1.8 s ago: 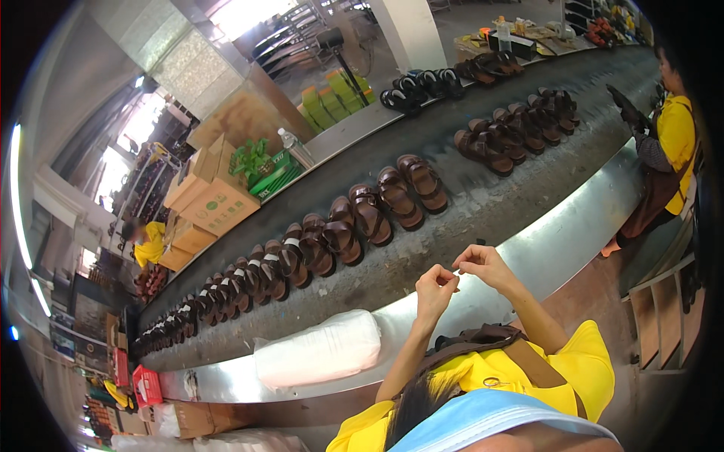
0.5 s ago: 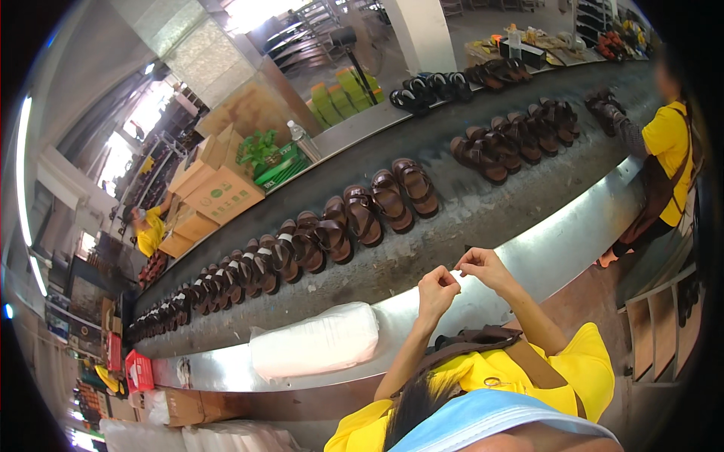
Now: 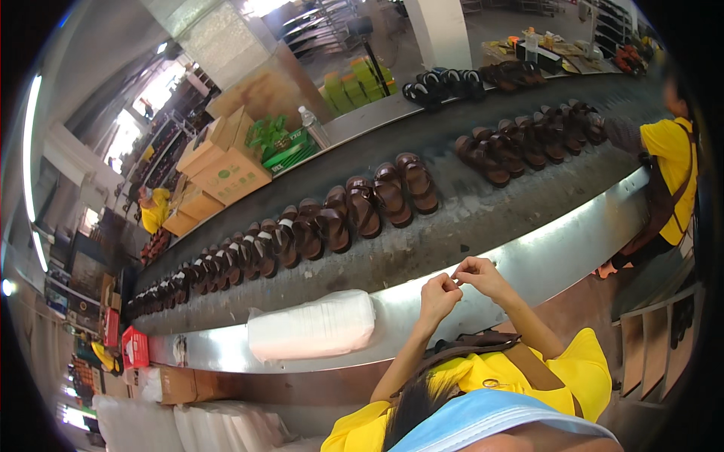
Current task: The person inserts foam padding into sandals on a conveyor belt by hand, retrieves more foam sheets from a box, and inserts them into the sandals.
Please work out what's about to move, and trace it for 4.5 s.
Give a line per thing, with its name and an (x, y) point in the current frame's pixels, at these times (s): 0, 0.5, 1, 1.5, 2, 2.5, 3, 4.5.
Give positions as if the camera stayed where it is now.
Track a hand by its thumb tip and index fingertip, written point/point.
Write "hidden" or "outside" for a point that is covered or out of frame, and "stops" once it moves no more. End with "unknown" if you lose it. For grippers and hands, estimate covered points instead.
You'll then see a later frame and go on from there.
plastic-wrapped pack of white foam sheets: (310, 327) (310, 327) (307, 322) (271, 338) (315, 315) (337, 313) (319, 327) (317, 332)
left hand: (457, 292)/(452, 292) (459, 300)/(452, 302) (337, 323)/(314, 319) (289, 316)/(259, 325) (377, 327)/(375, 288) (392, 313)/(374, 275) (382, 323)/(366, 286) (362, 319)/(332, 300)
right hand: (458, 276)/(456, 275) (453, 290)/(452, 290) (397, 302)/(395, 297) (338, 358)/(330, 346) (392, 318)/(394, 278) (381, 280)/(389, 265) (411, 276)/(410, 281) (391, 290)/(394, 253)

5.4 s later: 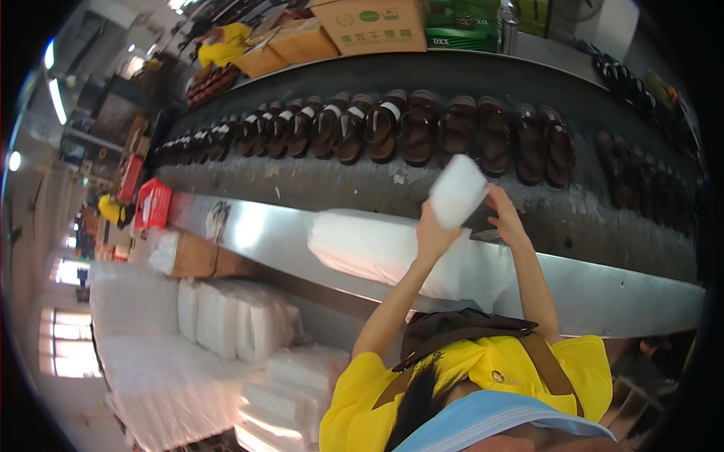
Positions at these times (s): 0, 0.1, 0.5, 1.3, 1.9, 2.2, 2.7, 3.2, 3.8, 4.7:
stack of white foam sheets: (457, 192) (434, 190) (360, 169) (387, 147) (393, 154) (411, 148) (423, 154) (433, 156) (439, 160) (449, 158)
white foam sheet: hidden hidden (415, 143) (426, 108) stops
white foam sheet: hidden hidden hidden (408, 147) (470, 118) stops
white foam sheet: hidden hidden hidden hidden hidden (437, 155) (505, 137) (503, 138) (499, 119) (502, 115)
left hand: (460, 227)/(441, 196) (442, 214)/(425, 197) (361, 180)/(351, 183) (398, 159)/(387, 161) (396, 165)/(382, 164) (422, 163)/(411, 160) (425, 167)/(409, 164) (435, 170)/(426, 168) (439, 171)/(429, 170) (452, 173)/(444, 171)
right hand: (487, 193)/(484, 187) (458, 199)/(469, 177) (410, 152)/(422, 153) (413, 168)/(423, 157) (462, 142)/(466, 142) (443, 170)/(456, 156) (512, 145)/(514, 146) (502, 149)/(503, 151) (499, 145)/(504, 138) (479, 165)/(488, 144)

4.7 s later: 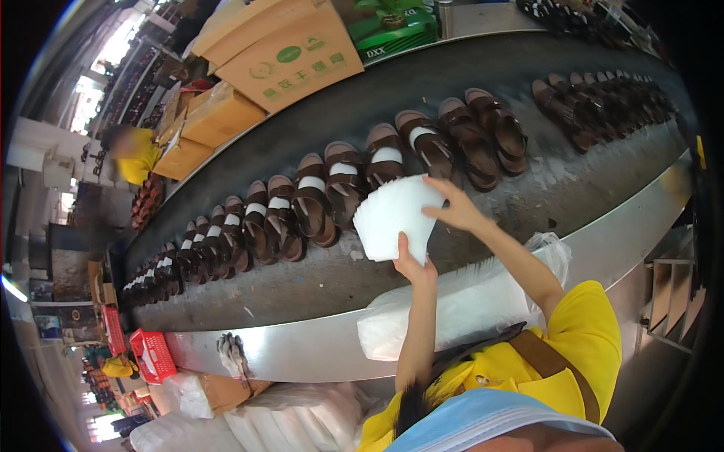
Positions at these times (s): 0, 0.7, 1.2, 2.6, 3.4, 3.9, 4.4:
stack of white foam sheets: (396, 217) (425, 209) (441, 200) (551, 172) (572, 154) (574, 152) (587, 141)
white foam sheet: hidden hidden (506, 140) (499, 110) stops
white foam sheet: hidden hidden hidden (557, 117) (553, 101) stops
white foam sheet: hidden hidden hidden hidden (592, 118) (562, 95) (562, 95)
left hand: (407, 234)/(397, 230) (439, 224)/(423, 219) (451, 215)/(444, 216) (558, 184)/(545, 185) (580, 165)/(572, 170) (583, 161)/(575, 166) (596, 159)/(596, 163)
right hand: (430, 209)/(429, 178) (477, 144)/(478, 140) (505, 158)/(513, 155) (560, 121)/(560, 118) (595, 127)/(595, 127) (579, 129)/(576, 116) (612, 164)/(607, 139)

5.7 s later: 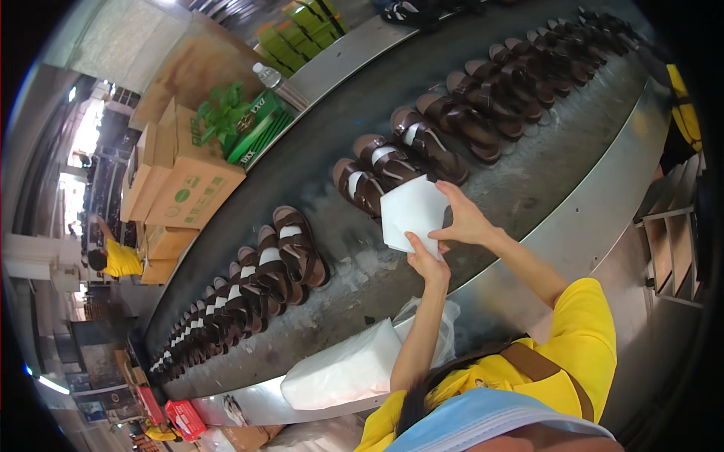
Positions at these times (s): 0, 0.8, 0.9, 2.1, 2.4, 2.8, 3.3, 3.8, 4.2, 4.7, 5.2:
stack of white foam sheets: (409, 215) (415, 210) (413, 210) (439, 180) (441, 195) (452, 192) (490, 206) hidden hidden hidden hidden
white foam sheet: (424, 206) (465, 123) (459, 123) (435, 117) (435, 117) (435, 117) (435, 117) (435, 117) (435, 117) (435, 117) hidden
white foam sheet: hidden hidden hidden (463, 188) (512, 99) (474, 95) (461, 98) (461, 98) (461, 98) (461, 98) hidden
white foam sheet: hidden hidden hidden hidden hidden hidden (534, 133) (502, 90) (482, 84) (496, 108) hidden
left hand: (405, 234)/(421, 229) (414, 229)/(428, 224) (413, 230)/(427, 225) (452, 211)/(461, 204) (442, 216)/(452, 212) (453, 211)/(464, 209) (475, 203)/(486, 201) (505, 253)/(475, 199) unknown
right hand: (434, 231)/(436, 188) (470, 125)/(472, 124) (466, 128)/(467, 128) (479, 198)/(476, 168) (513, 96)/(513, 96) (483, 106)/(480, 107) (503, 205)/(484, 173) (507, 98)/(508, 92) (498, 96)/(493, 87) (450, 258)/(443, 253) (524, 332)/(520, 321)

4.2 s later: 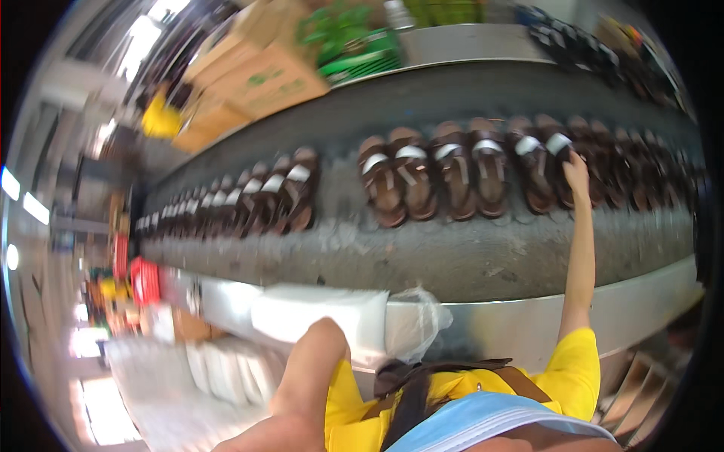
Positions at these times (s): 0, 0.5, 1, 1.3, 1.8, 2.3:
white foam sheet: (558, 144) (543, 180) hidden hidden hidden hidden
right hand: (568, 163)/(569, 152) (419, 278)/(417, 269) (436, 383)/(441, 371) (497, 405)/(502, 394) (534, 451)/(536, 447) (596, 431)/(597, 427)

